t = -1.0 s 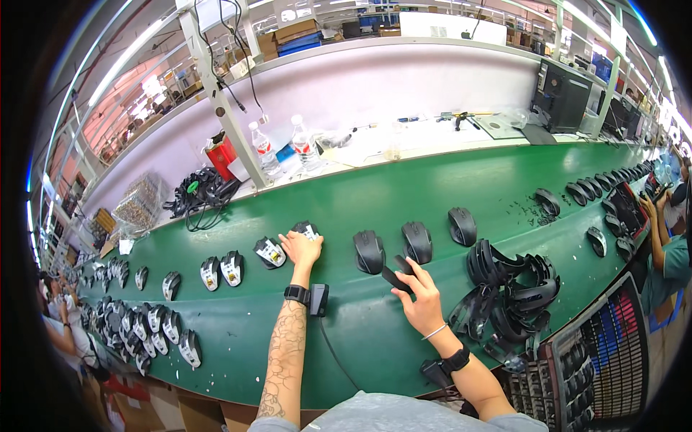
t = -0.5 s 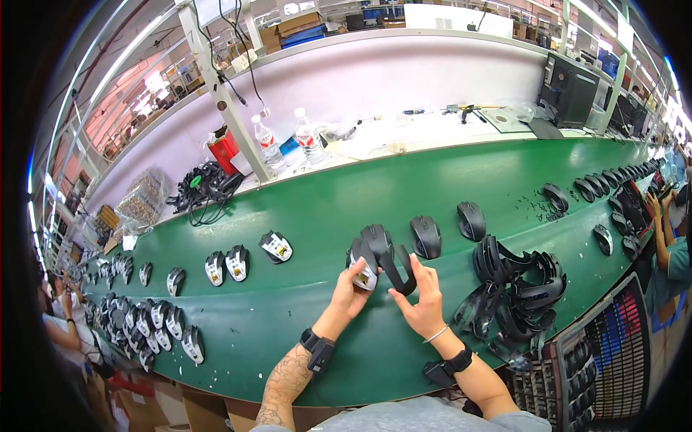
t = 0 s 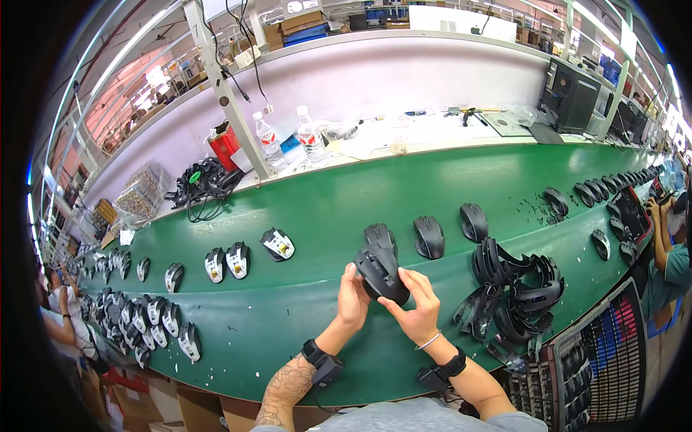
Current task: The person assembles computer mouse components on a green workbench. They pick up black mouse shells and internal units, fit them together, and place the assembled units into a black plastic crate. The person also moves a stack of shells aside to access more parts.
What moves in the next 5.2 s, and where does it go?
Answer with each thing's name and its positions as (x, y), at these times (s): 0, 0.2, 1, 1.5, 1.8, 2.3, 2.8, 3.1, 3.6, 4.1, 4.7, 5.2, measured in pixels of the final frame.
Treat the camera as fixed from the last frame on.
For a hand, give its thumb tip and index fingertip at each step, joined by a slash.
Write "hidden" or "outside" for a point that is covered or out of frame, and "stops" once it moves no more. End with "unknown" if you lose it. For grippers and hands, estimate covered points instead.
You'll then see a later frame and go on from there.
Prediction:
white and black mouse internal unit: (373, 276) (375, 278) (372, 278) (381, 278) (383, 275) (336, 254) stops
black mouse top shell: (384, 273) (386, 274) (376, 272) (384, 272) (387, 270) (339, 251) stops
black mouse top shell: (469, 308) (469, 308) (469, 308) (469, 308) (469, 308) (483, 301) (432, 307) (397, 289) (383, 283) (366, 283) (375, 277) (380, 274)
white and black mouse internal unit: (277, 244) (277, 244) (277, 244) (277, 244) (277, 244) (277, 244) (277, 244) (277, 244) (277, 244) (277, 244) (302, 235) (325, 275)
left hand: (358, 266)/(367, 263) (375, 276)/(371, 262) (359, 267)/(364, 259) (353, 257)/(381, 288) (383, 278)/(387, 297) (324, 256)/(321, 261) (386, 276)/(391, 273) (373, 271)/(387, 279) (365, 303)/(371, 293) (354, 272)/(359, 282) (317, 235)/(285, 227) (348, 270)/(346, 252)
right hand: (382, 299)/(402, 269) (384, 296)/(402, 268) (403, 281)/(402, 291) (414, 274)/(400, 284) (414, 273)/(402, 285) (445, 320)/(453, 300) (440, 308)/(439, 298) (417, 302)/(431, 276) (393, 279)/(384, 272) (369, 300)/(377, 264) (380, 294)/(375, 273) (377, 293)/(395, 262)

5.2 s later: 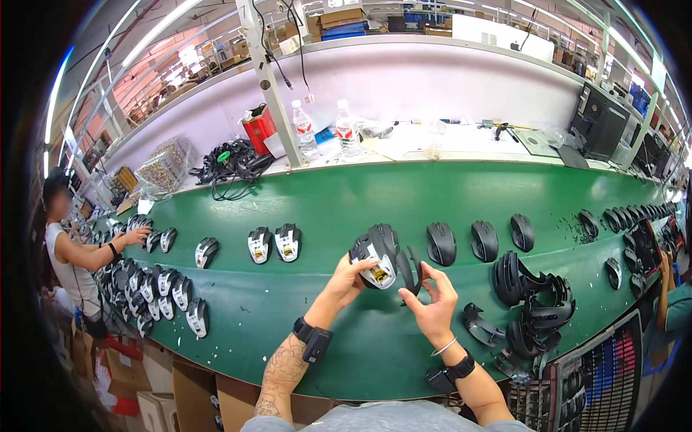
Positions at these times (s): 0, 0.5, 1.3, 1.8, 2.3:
black mouse top shell: (410, 271) (410, 270) (413, 270) (401, 281) (400, 283)
white and black mouse internal unit: (373, 264) (376, 274) (371, 276) stops
left hand: (377, 265)/(375, 247) (389, 290)/(365, 245) (390, 291)/(371, 243) (386, 289)/(359, 245) (388, 303)/(346, 241)
right hand: (403, 289)/(423, 262) (403, 287)/(423, 263) (407, 290)/(424, 264) (401, 296)/(412, 270) (395, 302)/(414, 273)

